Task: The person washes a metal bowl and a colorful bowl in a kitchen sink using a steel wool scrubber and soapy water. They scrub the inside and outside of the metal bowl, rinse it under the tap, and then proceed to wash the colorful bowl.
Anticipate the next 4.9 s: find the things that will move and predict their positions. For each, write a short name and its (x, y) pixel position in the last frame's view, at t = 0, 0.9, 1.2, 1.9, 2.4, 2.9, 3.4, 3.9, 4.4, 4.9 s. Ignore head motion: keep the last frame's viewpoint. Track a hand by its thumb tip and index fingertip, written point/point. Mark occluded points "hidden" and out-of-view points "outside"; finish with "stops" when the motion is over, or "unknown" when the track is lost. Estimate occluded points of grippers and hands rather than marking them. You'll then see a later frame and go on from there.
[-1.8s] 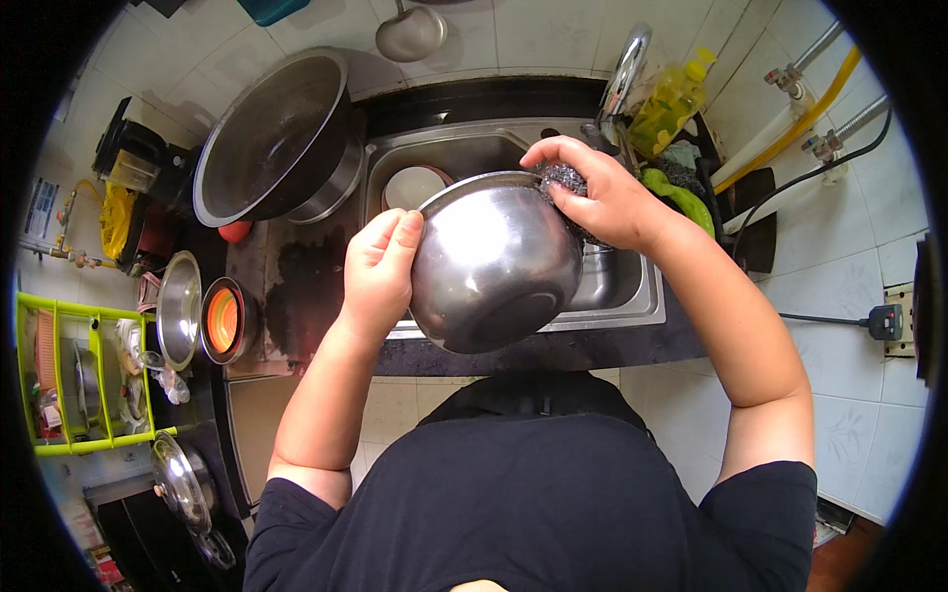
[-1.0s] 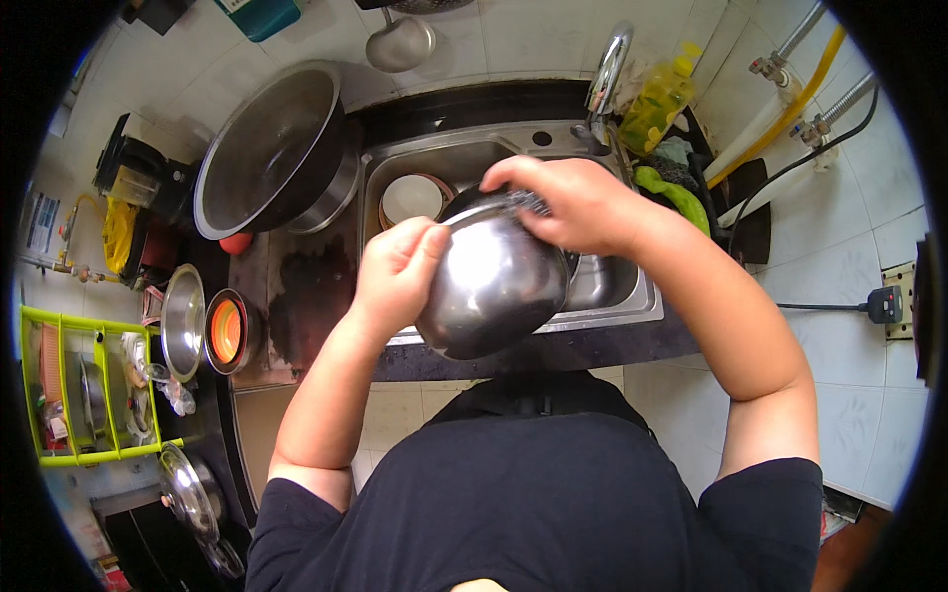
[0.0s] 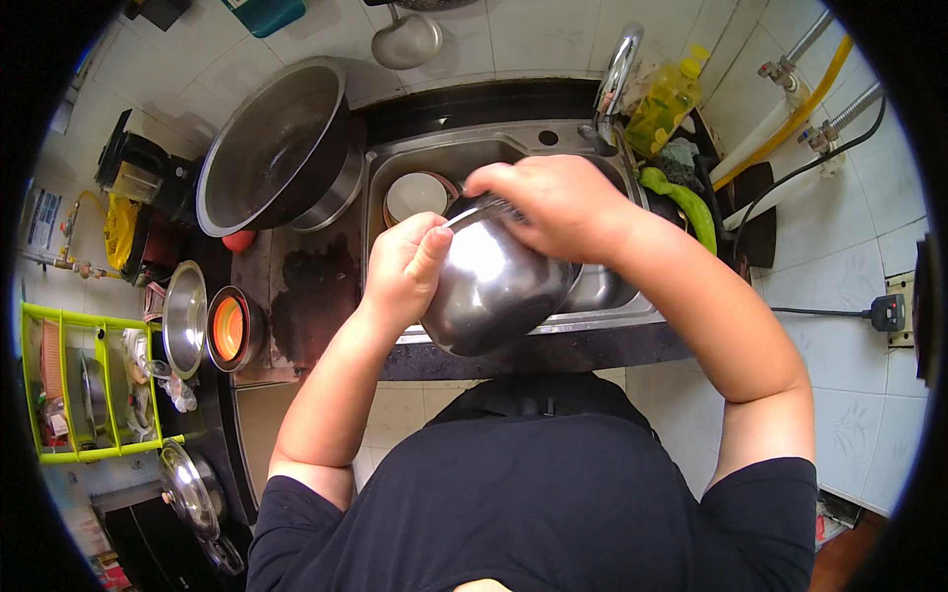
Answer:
stainless steel mixing bowl: (495, 281) (492, 298) (491, 288) (487, 266) (501, 256) (506, 260) (506, 270) (493, 269) (488, 239) (512, 286)
steel wool scrubber: (508, 212) (495, 221) (491, 224) (559, 185) (597, 187) (582, 180) (570, 193) (546, 188) (603, 180) (547, 228)
left hand: (448, 229)/(453, 241) (452, 241)/(457, 250) (437, 238)/(449, 255) (368, 221)/(424, 250) (409, 199)/(430, 215) (426, 210)/(437, 239) (433, 220)/(440, 250) (420, 220)/(420, 257) (388, 199)/(406, 218) (512, 222)/(490, 239)
right hand: (507, 218)/(483, 193) (478, 248)/(453, 224) (492, 225)/(471, 203) (541, 190)/(530, 167) (586, 189)/(564, 157) (561, 184)/(547, 149) (556, 197)/(539, 171) (539, 195)/(511, 164) (587, 184)/(573, 153) (540, 229)/(526, 197)

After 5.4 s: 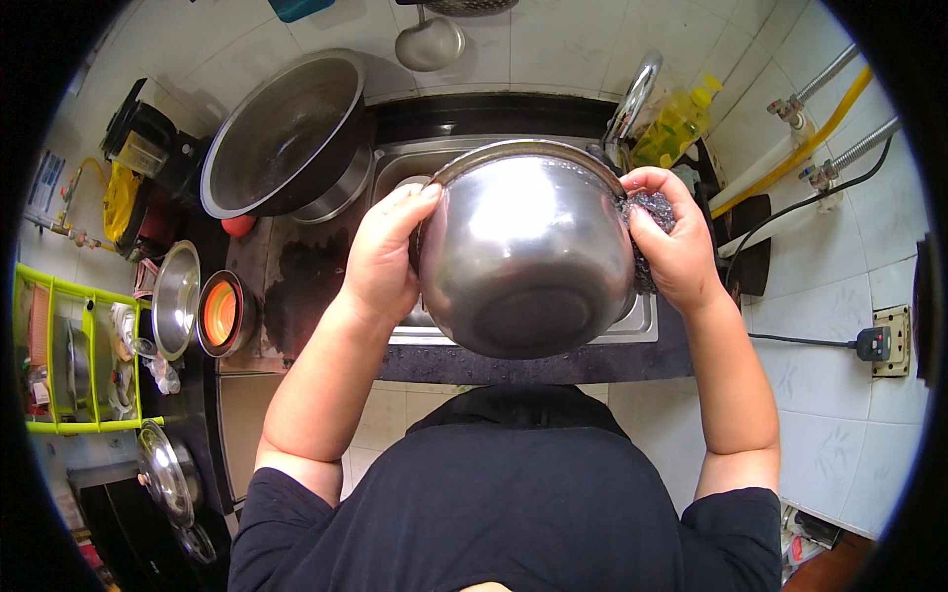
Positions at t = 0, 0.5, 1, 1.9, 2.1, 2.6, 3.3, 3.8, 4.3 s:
stainless steel mixing bowl: (524, 250) (522, 274) (533, 287) (526, 276) (494, 217) (504, 276) (508, 272) (507, 260) (521, 272)
steel wool scrubber: (649, 219) (640, 246) (628, 262) (595, 258) (623, 193) (582, 282) (530, 233) (535, 216) (512, 289)
left hand: (428, 187)/(443, 202) (494, 187)/(490, 201) (548, 219)/(523, 225) (527, 242)/(491, 241) (472, 176)/(468, 194) (457, 262)/(477, 274) (457, 268)/(462, 273) (476, 240)/(477, 258) (494, 288)/(500, 287)
right hand: (631, 212)/(622, 185) (623, 240)/(613, 203) (610, 260)/(605, 215) (585, 255)/(573, 218) (612, 197)/(617, 170) (573, 265)/(579, 262) (522, 230)/(523, 224) (532, 221)/(531, 216) (528, 305)/(510, 295)

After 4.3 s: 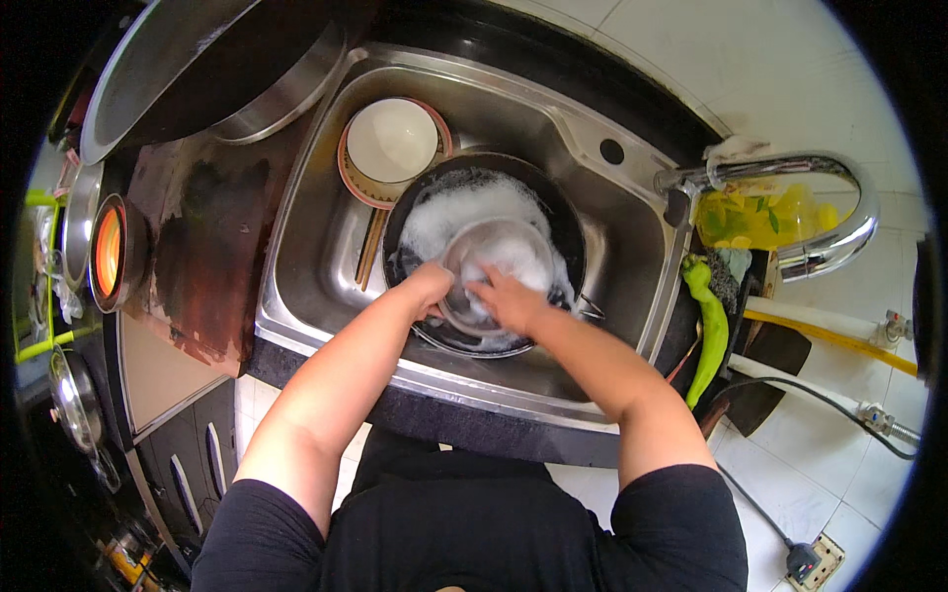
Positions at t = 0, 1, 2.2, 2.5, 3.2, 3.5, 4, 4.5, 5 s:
stainless steel mixing bowl: (496, 271) (485, 218) (489, 218) (505, 217) (492, 223) (476, 254) (465, 232) (462, 261) (478, 231)
steel wool scrubber: (477, 281) (504, 227) (502, 234) (505, 235) (512, 238) (505, 307) (497, 265) (489, 222) (542, 201)
left hand: (456, 281)/(463, 277) (431, 245)/(426, 217) (442, 237)/(430, 241) (463, 244)/(451, 253) (455, 227)/(444, 220) (428, 206)/(456, 226) (426, 191)/(428, 219) (419, 195)/(429, 221) (412, 189)/(433, 198)
right hand: (489, 309)/(472, 288) (495, 264)/(480, 238) (496, 256)/(489, 239) (449, 258)/(455, 231) (506, 269)/(494, 250) (513, 253)/(494, 250) (503, 286)/(499, 271) (474, 226)/(476, 212) (553, 190)/(548, 187)

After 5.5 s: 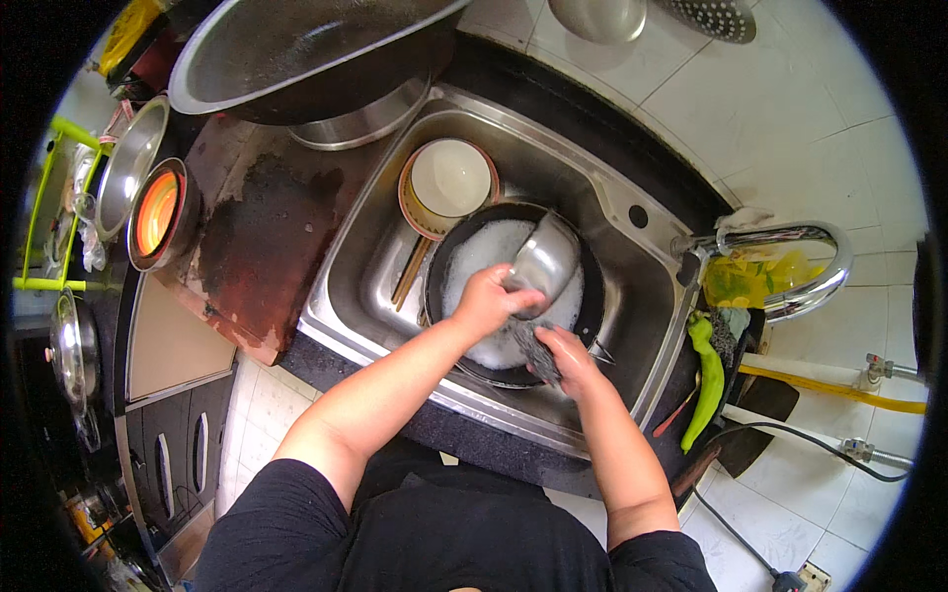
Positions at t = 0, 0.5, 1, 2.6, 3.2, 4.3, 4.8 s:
stainless steel mixing bowl: (542, 265) (532, 297) (499, 249) (271, 204) stops
steel wool scrubber: (535, 351) (557, 378) (526, 344) (527, 300) (502, 321) (500, 294) (503, 295)
orange and yellow patterned bowl: (157, 212) (157, 212) (159, 214) (522, 286) (527, 270) (496, 280) (507, 280)
small steel bowl: (166, 216) (166, 216) (165, 216) (531, 260) (522, 231) (533, 240) (533, 240)
left hand: (538, 298)/(531, 286) (504, 359)/(519, 336) (191, 225)/(213, 219) (472, 280)/(477, 237) (484, 260)/(483, 272) (464, 278)/(466, 253) (471, 279)/(470, 270)
right hand: (539, 326)/(527, 334) (557, 338)/(544, 347) (530, 304)/(515, 310) (523, 311)/(535, 286) (509, 314)/(500, 277) (496, 311)/(491, 298) (503, 320)/(495, 305)

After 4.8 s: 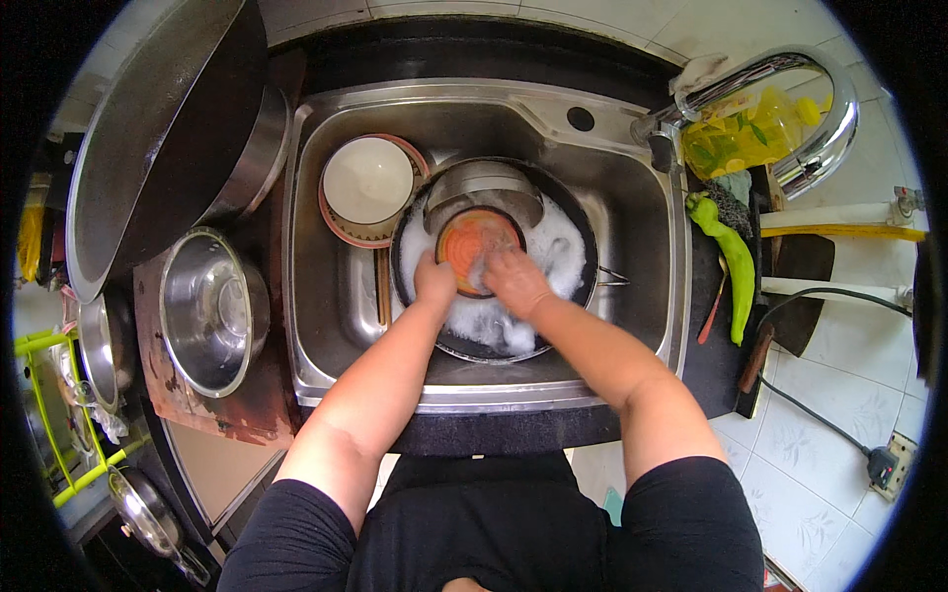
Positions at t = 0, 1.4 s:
steel wool scrubber: (486, 263) (506, 276)
orange and yellow patterned bowl: (478, 250) (490, 269)
right hand: (498, 289)/(483, 277) (516, 293)/(507, 284)

